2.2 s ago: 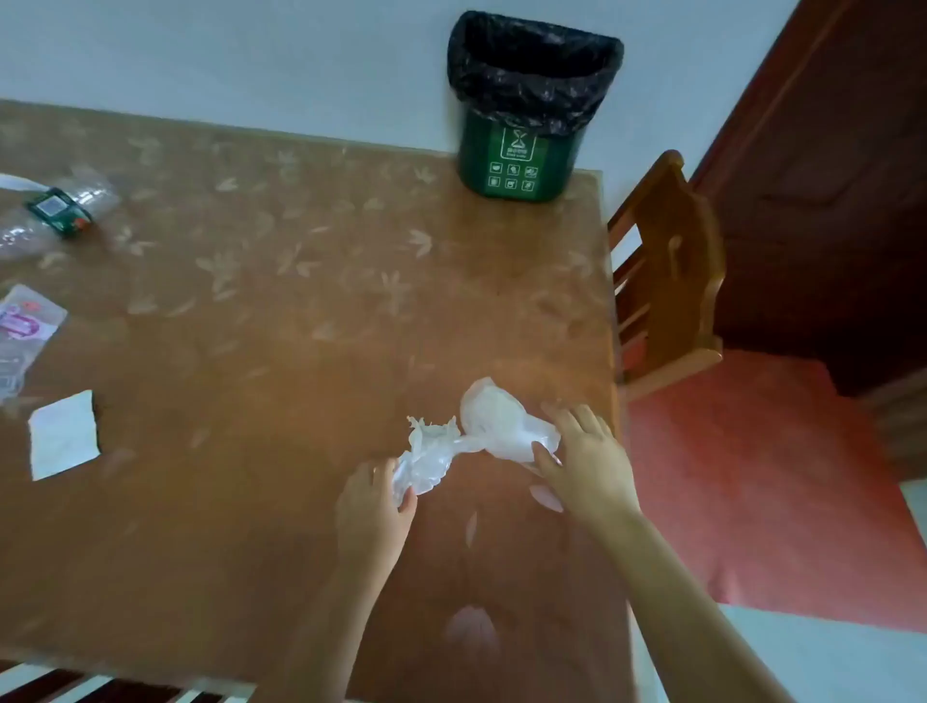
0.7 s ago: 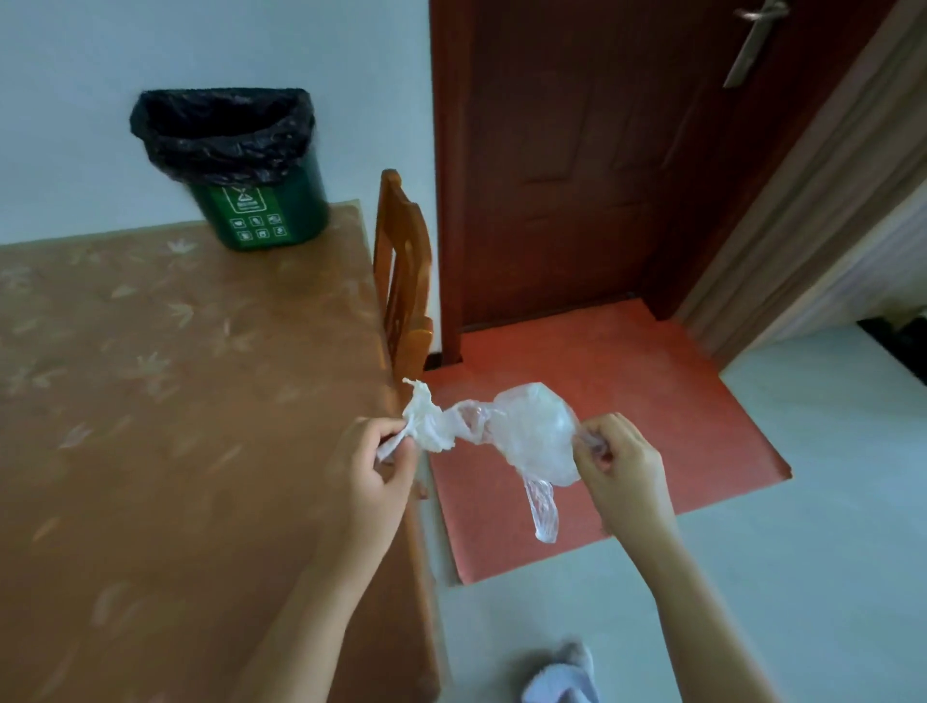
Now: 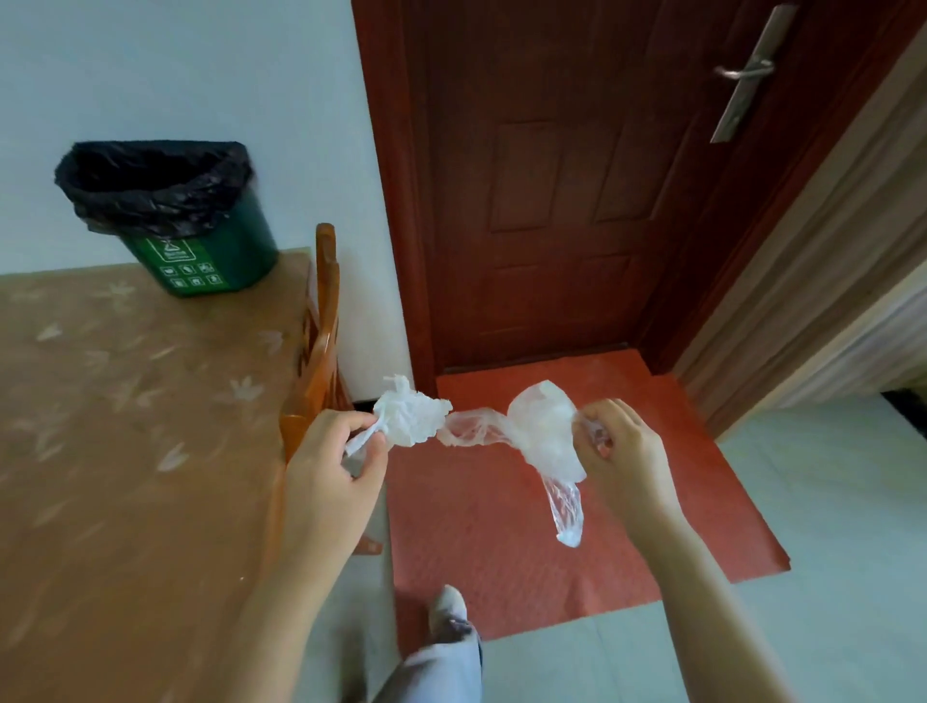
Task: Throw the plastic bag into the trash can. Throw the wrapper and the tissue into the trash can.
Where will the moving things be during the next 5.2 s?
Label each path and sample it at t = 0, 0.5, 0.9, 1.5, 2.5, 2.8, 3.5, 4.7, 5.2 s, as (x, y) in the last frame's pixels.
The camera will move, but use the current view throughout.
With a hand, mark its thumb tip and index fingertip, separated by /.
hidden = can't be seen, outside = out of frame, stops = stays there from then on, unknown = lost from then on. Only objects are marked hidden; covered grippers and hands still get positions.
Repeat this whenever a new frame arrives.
translucent plastic bag: (542, 431) (364, 222) (247, 158) (153, 122) hidden hidden hidden hidden hidden
crumpled white tissue with twisted end: (407, 415) (261, 235) (160, 185) (94, 146) hidden hidden hidden hidden hidden
left hand: (377, 436)/(376, 425) (243, 257)/(240, 245) (149, 206)/(145, 191) (85, 164)/(84, 151) (133, 205)/(116, 218) (136, 322)/(127, 351) outside unknown
right hand: (584, 429)/(581, 434) (390, 209)/(387, 209) (269, 134)/(264, 135) (158, 94)/(150, 94) (171, 164)/(155, 162) (143, 274)/(116, 271) outside unknown

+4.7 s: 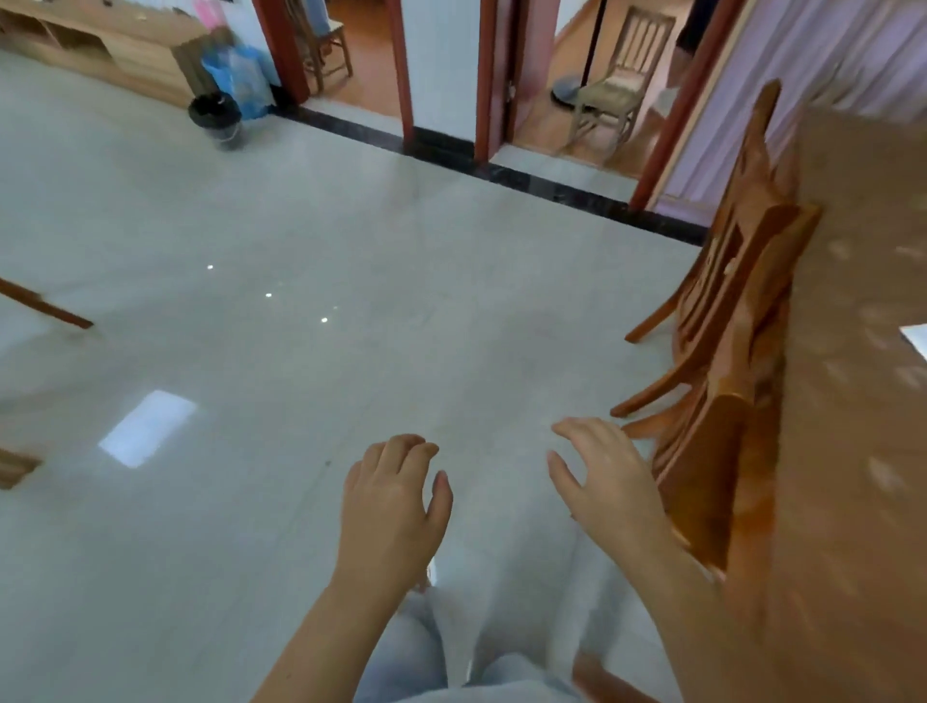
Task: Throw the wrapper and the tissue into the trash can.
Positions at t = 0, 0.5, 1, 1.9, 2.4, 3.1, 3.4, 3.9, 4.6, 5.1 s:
clear wrapper with pink label: outside outside outside outside outside outside outside outside outside (919, 170)
folded white tissue: (917, 339) (917, 339) (917, 339) (917, 339) (917, 339) (917, 339) outside (922, 332) (900, 270) (817, 189)
left hand: (439, 469)/(431, 461) (453, 241)/(454, 246) (612, 127)/(610, 139) (858, 101)/(864, 110) outside outside outside outside (905, 165)/(914, 152) (887, 127)/(890, 117)
right hand: (553, 451)/(556, 433) (534, 265)/(547, 259) (687, 138)/(695, 145) (871, 159)/(893, 155) outside outside (921, 332)/outside (916, 329)/(921, 331) (896, 266)/(898, 266) (808, 180)/(811, 173)

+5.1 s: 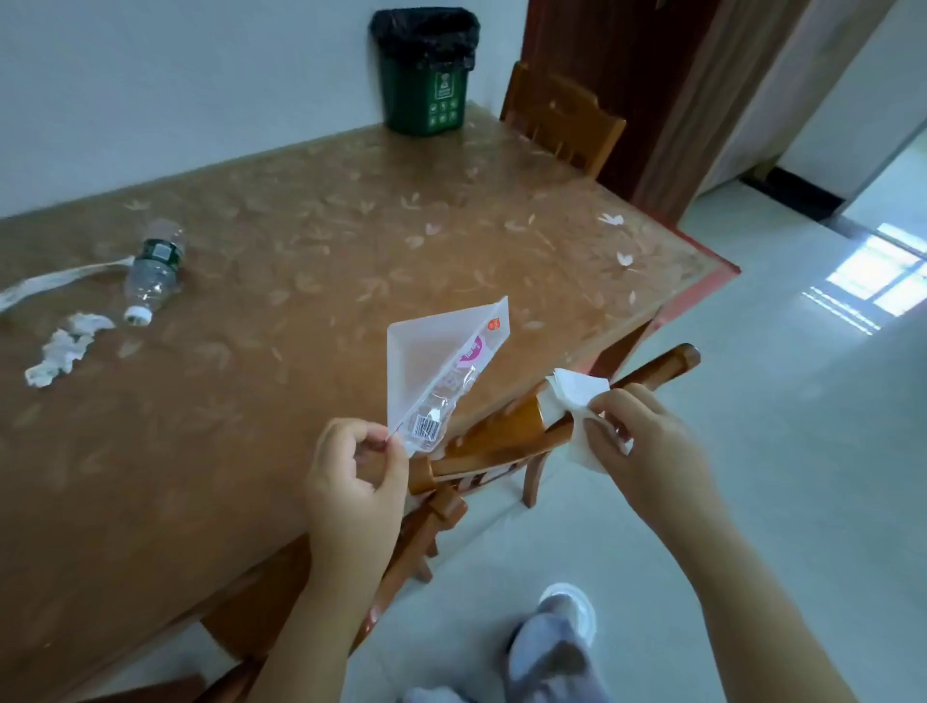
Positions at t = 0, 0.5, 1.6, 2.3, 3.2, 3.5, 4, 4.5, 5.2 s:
clear wrapper with pink label: (442, 368) outside outside (822, 58) (594, 10) outside outside outside (462, 15)
folded white tissue: (581, 410) outside outside (852, 77) (618, 30) (563, 7) outside (451, 9) hidden
left hand: (394, 435)/(388, 439) (861, 388)/(891, 390) (901, 158)/(909, 151) (815, 72)/(812, 72) (593, 30)/(602, 19) (546, 5)/outside (510, 2)/outside outside (456, 7)/(452, 4)
right hand: (589, 423)/(594, 421) outside outside (855, 81)/(859, 77) (620, 33)/(622, 29) (563, 5)/(562, 6) outside outside outside

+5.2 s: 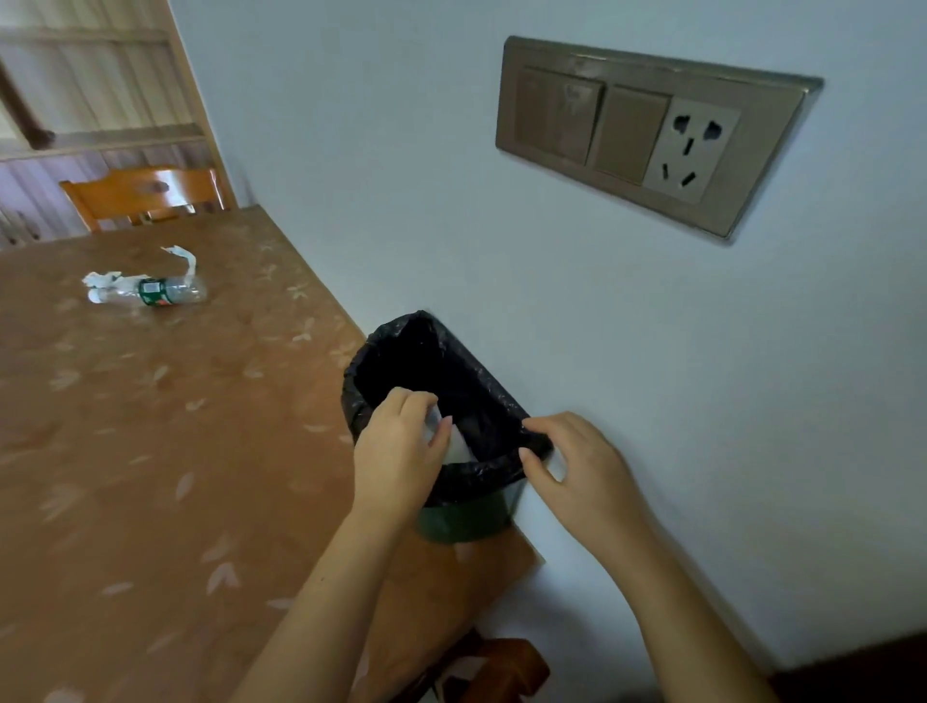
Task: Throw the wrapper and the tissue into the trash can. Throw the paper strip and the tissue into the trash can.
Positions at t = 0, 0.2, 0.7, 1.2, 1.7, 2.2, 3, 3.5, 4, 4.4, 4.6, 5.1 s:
left hand: (443, 421)/(433, 408) (426, 458)/(415, 440) outside outside unknown
right hand: (525, 447)/(522, 423) (528, 470)/(526, 442) (400, 683)/(397, 632) outside unknown

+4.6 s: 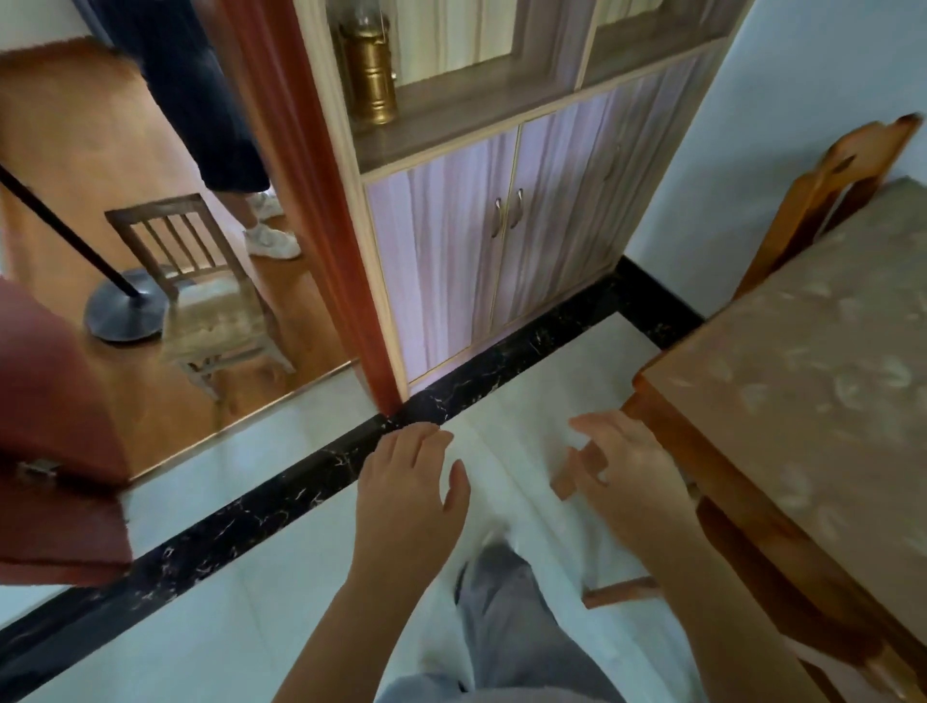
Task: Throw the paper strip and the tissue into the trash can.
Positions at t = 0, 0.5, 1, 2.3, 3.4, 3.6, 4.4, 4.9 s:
long white paper strip: outside outside outside outside outside outside outside (824, 348)
crumpled white tissue: outside outside outside outside outside outside (890, 332) (697, 359)
left hand: (459, 460)/(447, 445) (559, 211)/(554, 215) (645, 128)/(643, 135) outside outside outside outside (785, 303)/(792, 289)
right hand: (568, 442)/(572, 424) (646, 242)/(655, 226) (711, 176)/(722, 169) outside outside outside (866, 326)/(878, 316) (675, 344)/(686, 335)

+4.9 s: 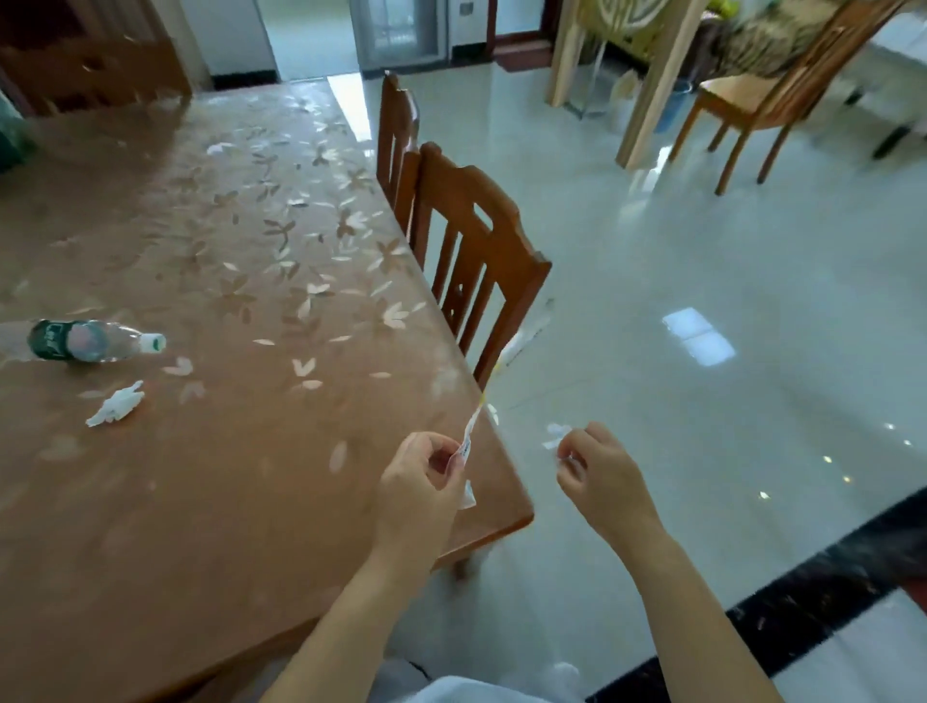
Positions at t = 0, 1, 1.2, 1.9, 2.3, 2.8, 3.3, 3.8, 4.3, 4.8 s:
long white paper strip: (495, 375) (700, 184) (666, 144) (565, 60) (473, 39) (396, 4) outside outside outside outside
crumpled white tissue: (559, 441) (738, 223) (704, 181) (601, 62) (500, 36) (419, 1) outside outside outside outside
left hand: (458, 458)/(460, 458) (666, 223)/(679, 213) (643, 178)/(653, 170) (555, 79)/(559, 74) (467, 52)/(470, 44) (393, 18)/(394, 11) outside outside outside outside
right hand: (569, 469)/(567, 466) (748, 240)/(749, 233) (713, 194)/(711, 189) (609, 74)/(609, 67) (507, 44)/(506, 39) (427, 10)/(425, 5) outside outside outside outside

